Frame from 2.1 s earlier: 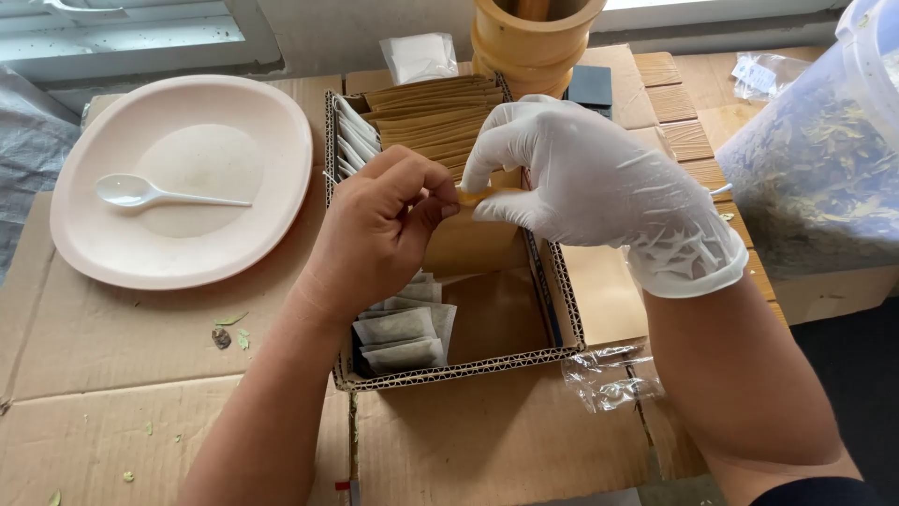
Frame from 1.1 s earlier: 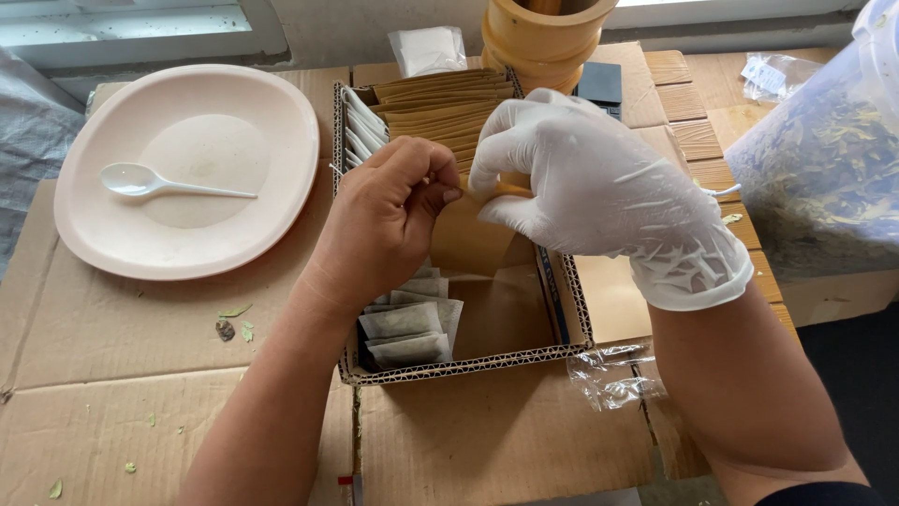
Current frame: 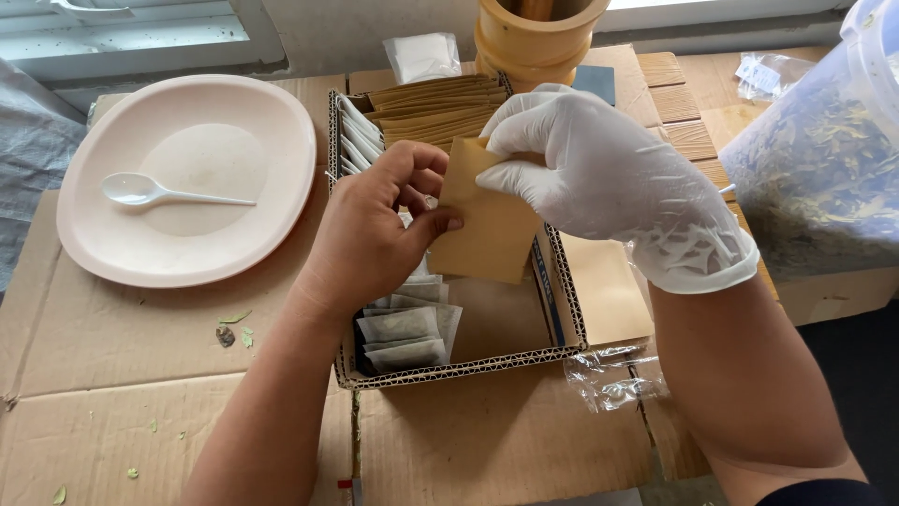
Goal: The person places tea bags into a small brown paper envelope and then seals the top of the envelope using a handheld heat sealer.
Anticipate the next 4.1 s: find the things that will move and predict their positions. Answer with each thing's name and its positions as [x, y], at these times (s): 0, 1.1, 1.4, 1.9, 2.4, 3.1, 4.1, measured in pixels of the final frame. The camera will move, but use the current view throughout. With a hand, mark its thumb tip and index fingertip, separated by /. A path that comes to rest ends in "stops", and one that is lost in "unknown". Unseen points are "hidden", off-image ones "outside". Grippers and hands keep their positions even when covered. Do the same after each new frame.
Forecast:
small brown paper envelope: [486, 215] [449, 162] [442, 153] [442, 150] [452, 152] [444, 161] [459, 168]
left hand: [460, 219]/[449, 176] [478, 246]/[415, 94] [451, 223]/[406, 128] [459, 235]/[400, 141] [464, 241]/[408, 124] [483, 219]/[426, 116] [493, 236]/[403, 84]
right hand: [496, 170]/[537, 181] [462, 122]/[522, 161] [471, 148]/[500, 167] [455, 160]/[475, 178] [464, 156]/[452, 168] [460, 176]/[457, 195] [473, 129]/[552, 171]

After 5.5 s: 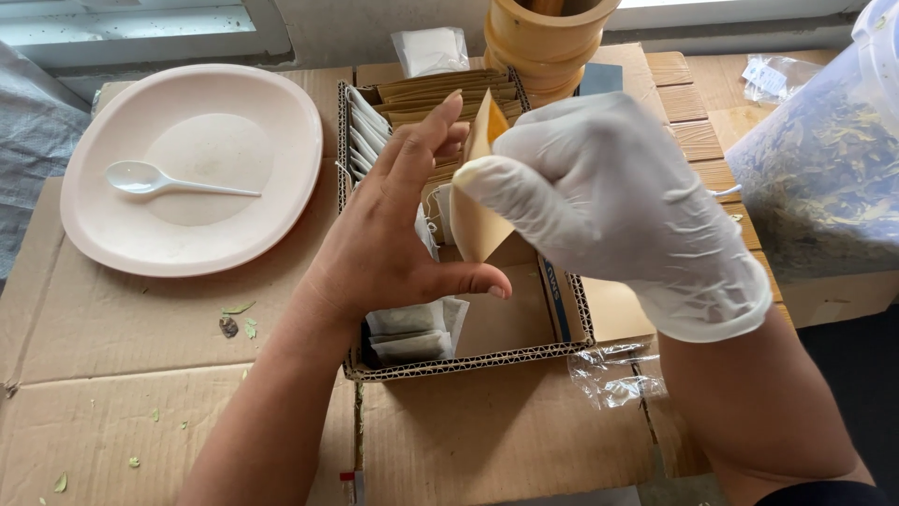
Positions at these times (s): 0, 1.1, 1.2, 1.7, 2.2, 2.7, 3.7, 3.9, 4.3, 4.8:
small brown paper envelope: [476, 204] [467, 194] [473, 194] [474, 191] [484, 203] [488, 202] [493, 199] [489, 189] [474, 185] [472, 185]
left hand: [504, 296]/[450, 105] [503, 289]/[449, 105] [503, 285]/[453, 106] [495, 279]/[457, 106] [487, 296]/[479, 124] [483, 299]/[475, 131] [494, 270]/[475, 151] [500, 267]/[469, 143] [496, 256]/[461, 125] [497, 246]/[446, 102]
right hand: [468, 165]/[563, 208] [462, 262]/[544, 220] [472, 250]/[516, 240] [479, 283]/[556, 217] [520, 214]/[474, 238] [513, 212]/[466, 235] [554, 237]/[563, 220] [506, 247]/[551, 208] [493, 202]/[541, 206] [489, 167]/[526, 200]

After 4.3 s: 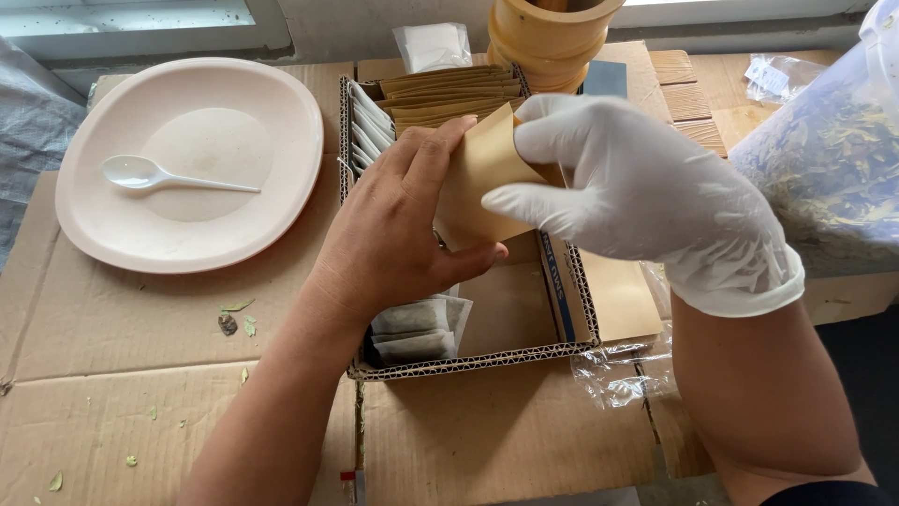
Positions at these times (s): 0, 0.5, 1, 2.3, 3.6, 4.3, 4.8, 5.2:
small brown paper envelope: [482, 180] [480, 180] [481, 178] [475, 179] [469, 218] [468, 207] stops
left hand: [502, 253]/[469, 119] [503, 243]/[455, 95] [498, 230]/[460, 101] [506, 233]/[454, 98] [525, 275]/[453, 98] [507, 249]/[458, 165] [502, 251]/[447, 167] [499, 244]/[453, 172]
right hand: [501, 197]/[550, 202] [499, 162]/[536, 196] [498, 149]/[517, 175] [502, 161]/[537, 197] [458, 176]/[527, 209] [473, 187]/[520, 219] [501, 144]/[491, 132] [506, 143]/[497, 130]

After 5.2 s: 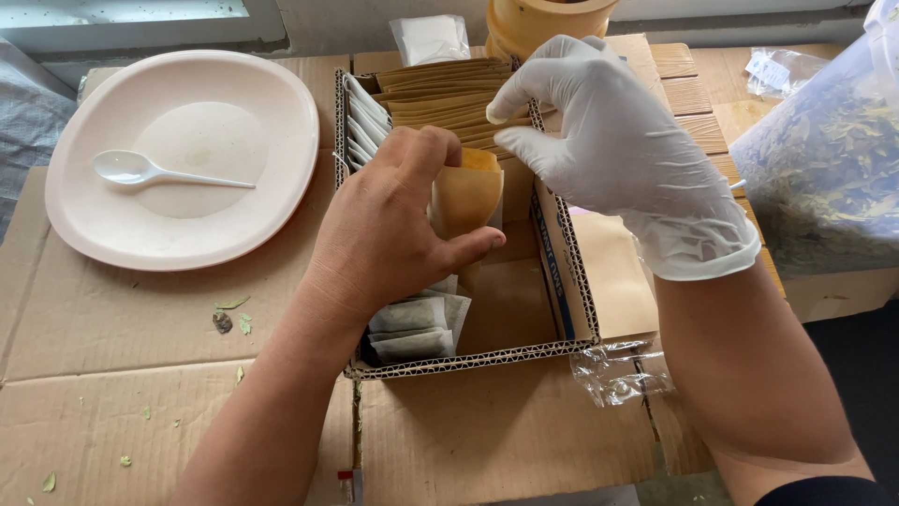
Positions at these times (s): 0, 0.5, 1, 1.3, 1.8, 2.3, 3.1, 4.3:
white drawstring tea bag: [496, 214] [503, 207] [508, 165] [502, 138] [526, 61] [510, 97] [483, 97] [469, 125]
left hand: [497, 240]/[450, 167] [495, 244]/[448, 156] [504, 247]/[444, 132] [508, 247]/[446, 129] [508, 253]/[440, 121] [507, 258]/[437, 116] [507, 261]/[435, 111] [515, 245]/[411, 105]
right hand: [504, 137]/[495, 123] [508, 159]/[520, 150] [524, 141]/[536, 142] [518, 113]/[504, 111] [594, 26]/[664, 92] [557, 62]/[551, 35] [500, 123]/[502, 4] [479, 177]/[466, 8]

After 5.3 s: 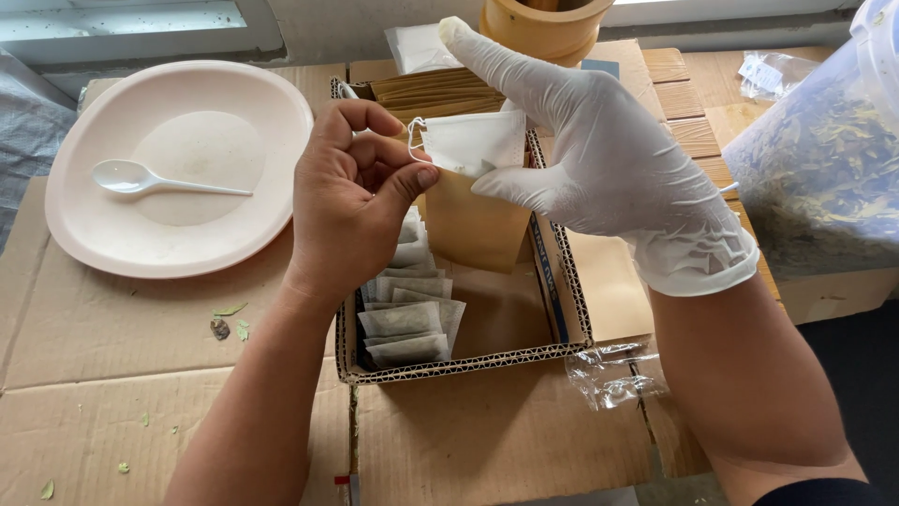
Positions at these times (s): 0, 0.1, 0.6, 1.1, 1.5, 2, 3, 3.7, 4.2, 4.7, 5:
small brown paper envelope: [476, 219] [476, 219] [474, 214] [472, 209] [471, 207] [471, 216] [461, 210] [462, 213] [458, 198] stops
white drawstring tea bag: [475, 149] [475, 150] [469, 144] [468, 153] [467, 155] [471, 161] [451, 156] [436, 156] [431, 149] [424, 149] [413, 139]
left hand: [438, 168]/[395, 136] [440, 169]/[394, 136] [428, 165]/[384, 138] [434, 165]/[387, 138] [433, 164]/[389, 138] [433, 168]/[392, 139] [416, 164]/[388, 135] [416, 167]/[386, 144] [410, 160]/[380, 141] [411, 161]/[381, 138] [406, 155]/[373, 136]
right hand: [481, 180]/[455, 32] [471, 177]/[454, 33] [467, 156]/[460, 24] [473, 151]/[459, 24] [475, 157]/[451, 31] [461, 161]/[455, 40] [465, 166]/[421, 72] [473, 183]/[422, 91] [468, 174]/[430, 52] [482, 175]/[423, 70] [457, 173]/[426, 55]

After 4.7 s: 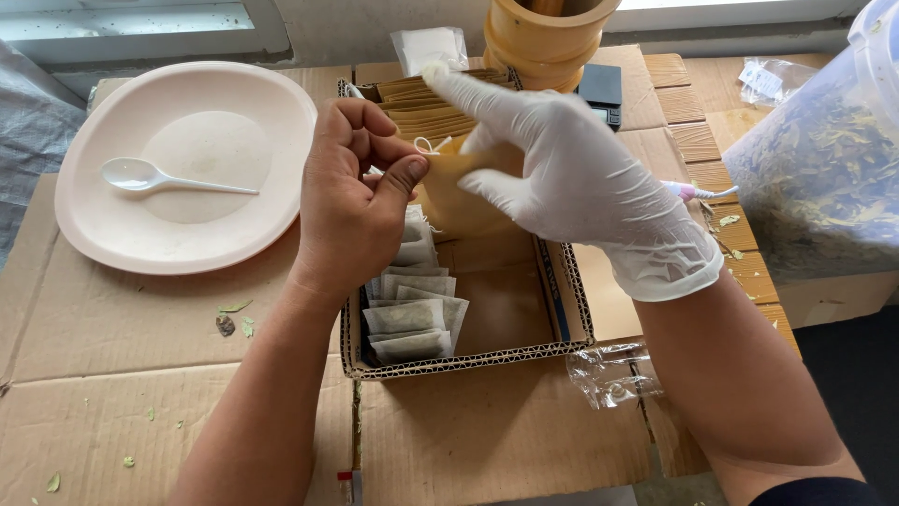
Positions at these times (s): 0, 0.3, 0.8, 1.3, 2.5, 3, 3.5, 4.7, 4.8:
small brown paper envelope: [465, 197] [467, 195] [469, 201] [465, 206] [473, 208] stops
left hand: [418, 160]/[389, 137] [413, 154]/[381, 135] [418, 158]/[386, 139] [417, 161]/[388, 138] [450, 181]/[429, 136] [462, 201]/[456, 174] [460, 192]/[441, 161] [470, 201]/[446, 167] [471, 200]/[442, 179]
right hand: [488, 174]/[431, 71] [463, 171]/[435, 56] [497, 174]/[425, 72] [479, 172]/[423, 88] [479, 179]/[438, 101] [462, 182]/[441, 96] [468, 169]/[446, 95] [479, 161]/[452, 131] [480, 158]/[450, 127]

